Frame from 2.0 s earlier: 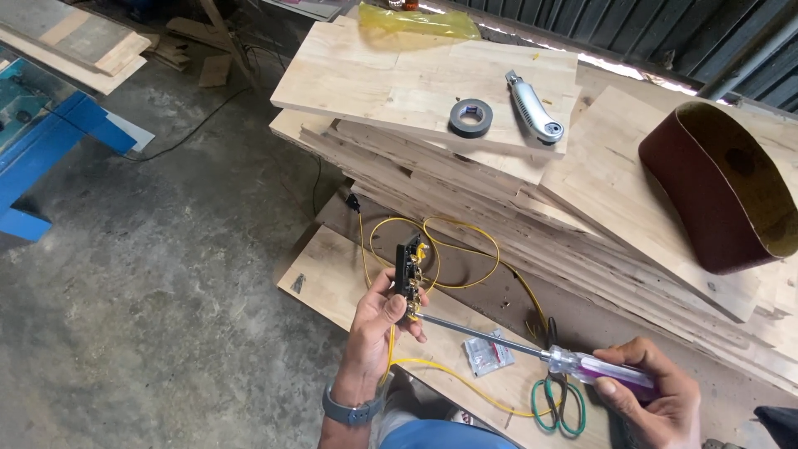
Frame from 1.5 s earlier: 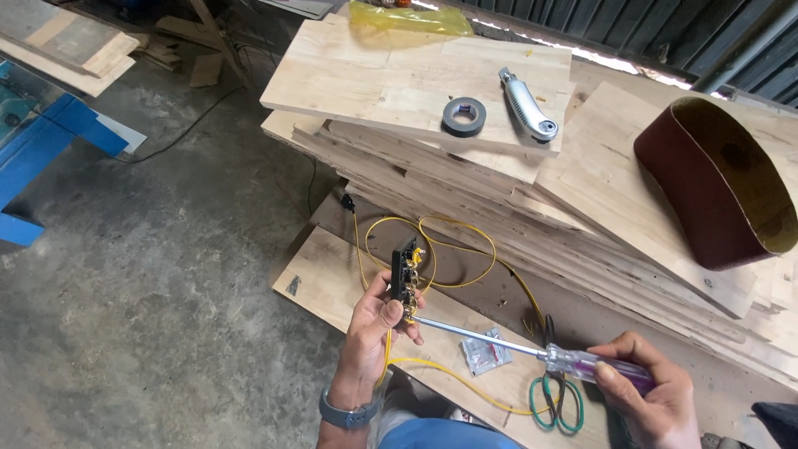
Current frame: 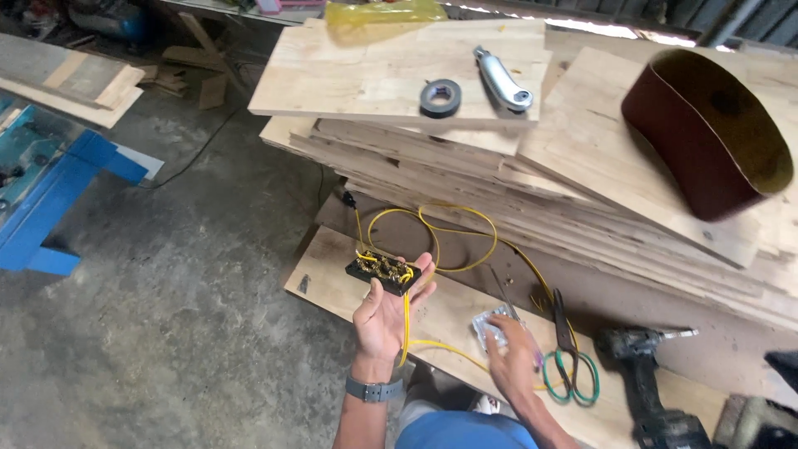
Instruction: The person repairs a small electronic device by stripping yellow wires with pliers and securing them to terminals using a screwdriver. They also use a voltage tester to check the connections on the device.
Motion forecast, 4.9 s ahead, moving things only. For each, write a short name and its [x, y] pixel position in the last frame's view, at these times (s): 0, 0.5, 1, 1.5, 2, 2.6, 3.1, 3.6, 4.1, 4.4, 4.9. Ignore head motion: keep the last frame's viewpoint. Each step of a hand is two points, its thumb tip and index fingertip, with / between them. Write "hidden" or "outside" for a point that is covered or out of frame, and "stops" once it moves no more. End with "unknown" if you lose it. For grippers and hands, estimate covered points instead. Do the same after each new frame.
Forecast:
black socket base with brass terminals: [383, 272] [418, 296] [417, 331] [408, 341] [412, 331] [412, 329] [414, 326] [420, 325] [421, 325] [424, 323] [416, 314]
yellow cable with black plug: [430, 344] [439, 364] [440, 391] [430, 391] [431, 385] [427, 395] [419, 392] [423, 388] [430, 382] [429, 378] [428, 368]
left hand: [376, 278]/[404, 262] [404, 308]/[445, 284] [408, 366]/[425, 307] [377, 336]/[428, 327] [385, 339]/[404, 330] [385, 335]/[403, 337] [388, 323]/[406, 316] [395, 320]/[407, 328] [398, 328]/[409, 336] [404, 327]/[417, 335] [386, 307]/[417, 306]
right hand: [487, 333]/[489, 321] [436, 317]/[431, 312] [415, 351]/[416, 354] [410, 358]/[420, 367] [417, 344]/[426, 353] [416, 342]/[424, 352] [420, 344]/[418, 348] [422, 340]/[433, 352] [427, 337]/[436, 350] [428, 337]/[440, 351] [428, 321]/[439, 340]

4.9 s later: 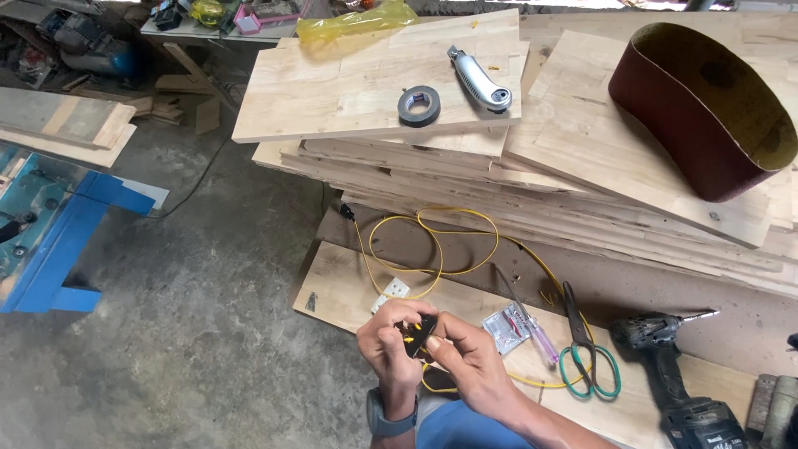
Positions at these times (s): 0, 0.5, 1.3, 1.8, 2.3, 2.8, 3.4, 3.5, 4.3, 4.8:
black socket base with brass terminals: [418, 334] [416, 329] [439, 342] [438, 356] [410, 417] outside outside outside outside outside
yellow cable with black plug: [435, 389] [436, 385] [458, 393] [551, 398] [491, 431] outside outside outside outside outside
left hand: [383, 334]/[419, 325] [388, 341]/[408, 320] [423, 385]/[423, 321] [427, 387]/[436, 317] outside/[419, 378] outside outside outside outside outside
right hand: [431, 339]/[446, 357] [424, 347]/[427, 350] [455, 362]/[451, 362] [464, 386]/[470, 384] outside/[432, 448] outside outside outside outside outside

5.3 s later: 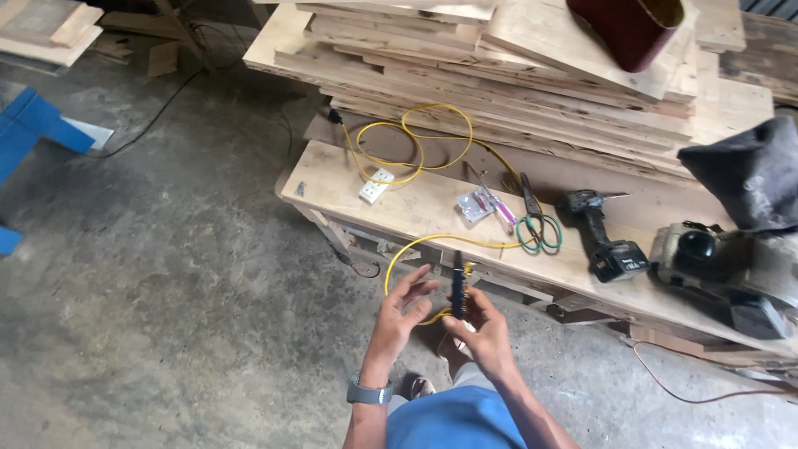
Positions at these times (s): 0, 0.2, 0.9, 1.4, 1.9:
black socket base with brass terminals: [460, 286] [474, 284] [521, 156] [459, 138] [475, 148]
yellow cable with black plug: [424, 238] [420, 237] [440, 203] [449, 181] [454, 185]
left hand: [430, 301]/[427, 268] [395, 292]/[393, 281] [379, 213]/[359, 192] [370, 215]/[357, 197] [366, 224]/[345, 209]
right hand: [443, 319]/[452, 287] [459, 312]/[471, 287] [516, 185]/[537, 150] [460, 157]/[476, 128] [473, 167]/[488, 141]

